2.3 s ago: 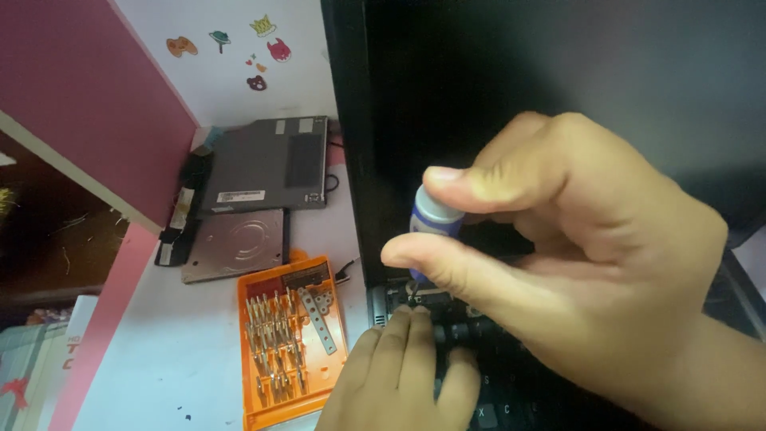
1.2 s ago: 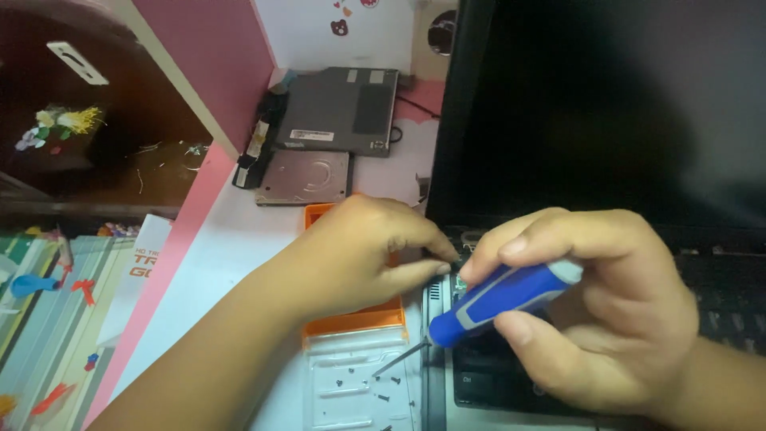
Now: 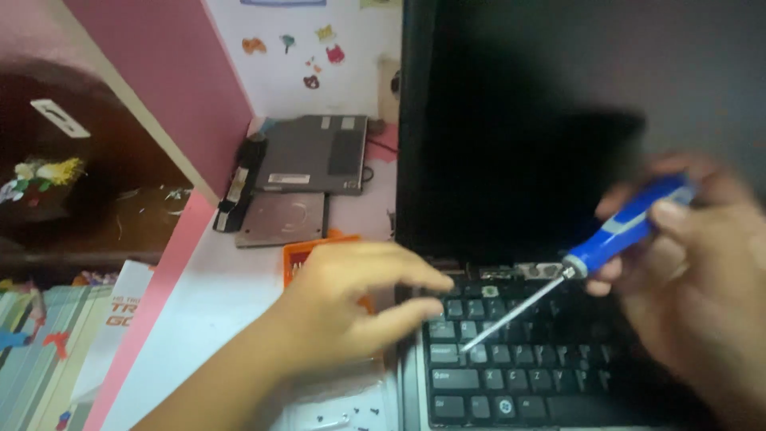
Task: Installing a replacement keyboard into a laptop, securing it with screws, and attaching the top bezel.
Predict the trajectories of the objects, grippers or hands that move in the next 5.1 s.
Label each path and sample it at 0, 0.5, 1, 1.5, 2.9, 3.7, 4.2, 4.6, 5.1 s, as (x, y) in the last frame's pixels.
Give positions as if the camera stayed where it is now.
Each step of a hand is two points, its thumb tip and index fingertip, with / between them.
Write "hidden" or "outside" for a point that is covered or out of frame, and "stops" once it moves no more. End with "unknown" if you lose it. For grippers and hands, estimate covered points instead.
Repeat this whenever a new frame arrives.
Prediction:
blue and grey screwdriver: (595, 251) (567, 259) (588, 254) (658, 268) (655, 279) (657, 285) (664, 310) (712, 228) (757, 189)
small black screw: (462, 351) (472, 344) (469, 342) (468, 326) (463, 314) (467, 315) (468, 317) (532, 271) (605, 238)
left hand: (440, 309)/(449, 290) (485, 345)/(482, 311) (481, 338)/(483, 332) (472, 329)/(476, 324) (470, 323)/(468, 317) (466, 324)/(467, 321) (462, 326)/(469, 320) (496, 349)/(490, 305) (609, 401)/(583, 314)
right hand: (650, 207)/(647, 166) (613, 220)/(596, 201) (649, 214)/(639, 185) (728, 260)/(760, 195) (765, 294)/outside (728, 293)/outside (714, 342)/(699, 268) outside outside

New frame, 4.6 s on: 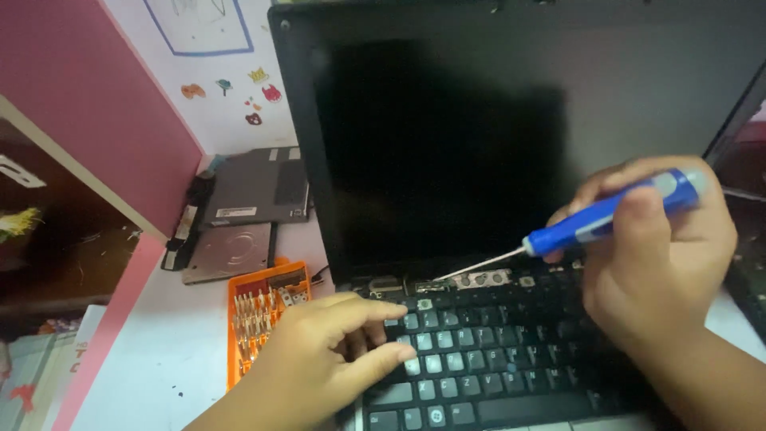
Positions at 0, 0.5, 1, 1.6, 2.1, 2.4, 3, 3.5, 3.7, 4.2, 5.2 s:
blue and grey screwdriver: (577, 229) (605, 192) (584, 147) (565, 183) (559, 188) (551, 193) (532, 197) (546, 193) (533, 195) (540, 193) (544, 192)
small black screw: (433, 281) (484, 248) (521, 211) hidden hidden hidden hidden hidden hidden hidden hidden
left hand: (411, 357)/(409, 315) (523, 395)/(506, 314) (502, 343)/(501, 319) (516, 311)/(500, 312) (516, 324)/(505, 314) (513, 334)/(505, 316) (503, 325)/(504, 315) (503, 347)/(503, 321) (502, 349)/(503, 321) (503, 336)/(503, 318) (500, 348)/(504, 320)
right hand: (631, 188)/(617, 185) (652, 146)/(638, 145) (585, 144)/(585, 98) (558, 200)/(576, 143) (551, 207)/(567, 153) (591, 176)/(546, 156) (541, 191)/(564, 157) (537, 208)/(572, 154) (532, 200)/(559, 158) (536, 208)/(568, 163) (539, 201)/(575, 163)

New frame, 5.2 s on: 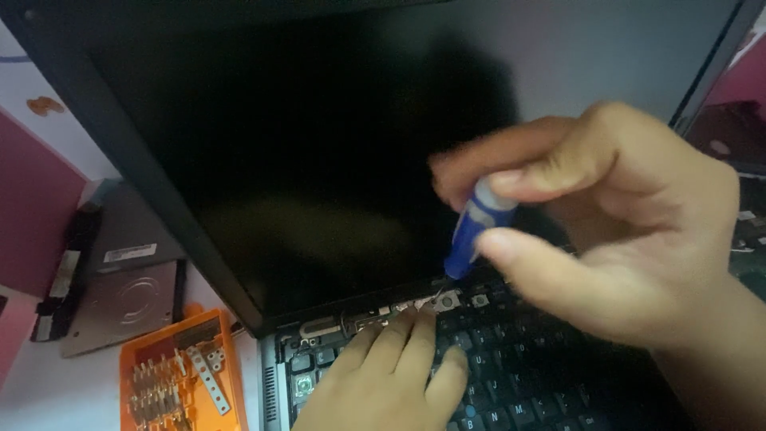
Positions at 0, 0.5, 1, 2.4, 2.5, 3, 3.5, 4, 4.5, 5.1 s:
blue and grey screwdriver: (472, 235) (461, 241) (469, 245) (460, 258) (460, 254) (461, 254) (461, 253) (462, 250) (473, 244) (467, 246)
right hand: (467, 245)/(508, 194) (476, 239)/(489, 205) (451, 257)/(486, 205) (482, 265)/(489, 228) (481, 267)/(489, 229) (470, 275)/(494, 230) (454, 271)/(487, 223) (454, 274)/(500, 224) (438, 256)/(507, 212) (449, 263)/(508, 211)

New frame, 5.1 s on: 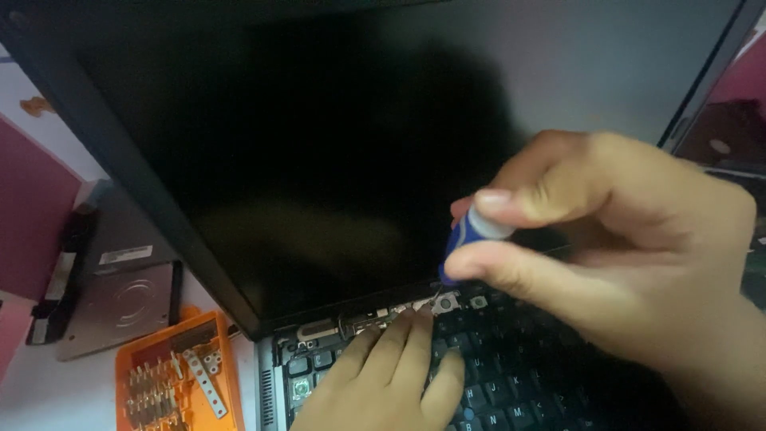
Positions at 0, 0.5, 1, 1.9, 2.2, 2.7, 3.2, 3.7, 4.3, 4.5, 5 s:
blue and grey screwdriver: (467, 245) (449, 257) (564, 333) outside outside outside (313, 417) outside (296, 411) (321, 370) (351, 327)
left hand: (453, 384)/(449, 360) (447, 423)/(449, 349) outside/(332, 403) (276, 429)/(297, 414) (267, 420)/(298, 410) (230, 388)/(275, 383) (225, 385)/(265, 391) (235, 388)/(270, 392) (238, 396)/(268, 394) (227, 409)/(266, 392) outside/(251, 406)
right hand: (449, 263)/(509, 210) (448, 294)/(466, 194) (581, 320)/(628, 191) outside outside outside/(412, 356) (339, 405)/(345, 328) (336, 430)/(337, 345) (315, 383)/(334, 316) (337, 329)/(352, 276) (378, 263)/(383, 255)

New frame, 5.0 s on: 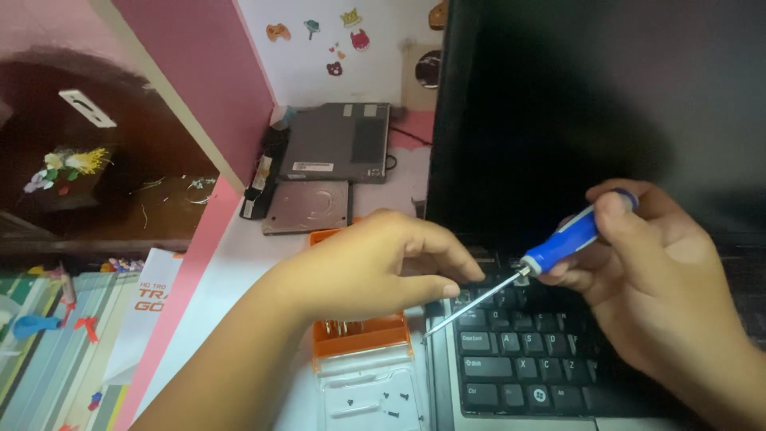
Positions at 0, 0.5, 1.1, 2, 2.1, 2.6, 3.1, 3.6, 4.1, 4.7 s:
blue and grey screwdriver: (545, 255) (619, 205) outside (762, 314) (757, 315) (758, 311) outside (765, 334) outside outside
small black screw: (424, 340) (479, 264) hidden hidden hidden (515, 334) (529, 363) (550, 357) (543, 344) (646, 342)
left hand: (454, 293)/(483, 285) (475, 269)/(487, 280) (509, 272)/(528, 262) (546, 321)/(548, 289) (546, 320)/(548, 292) (551, 327)/(555, 324) (566, 355)/(568, 353) (572, 354)/(572, 349) (559, 338)/(570, 339) (578, 338)/(589, 319)
right hand: (600, 200)/(590, 199) (700, 150)/(707, 136) outside outside outside outside outside outside outside outside

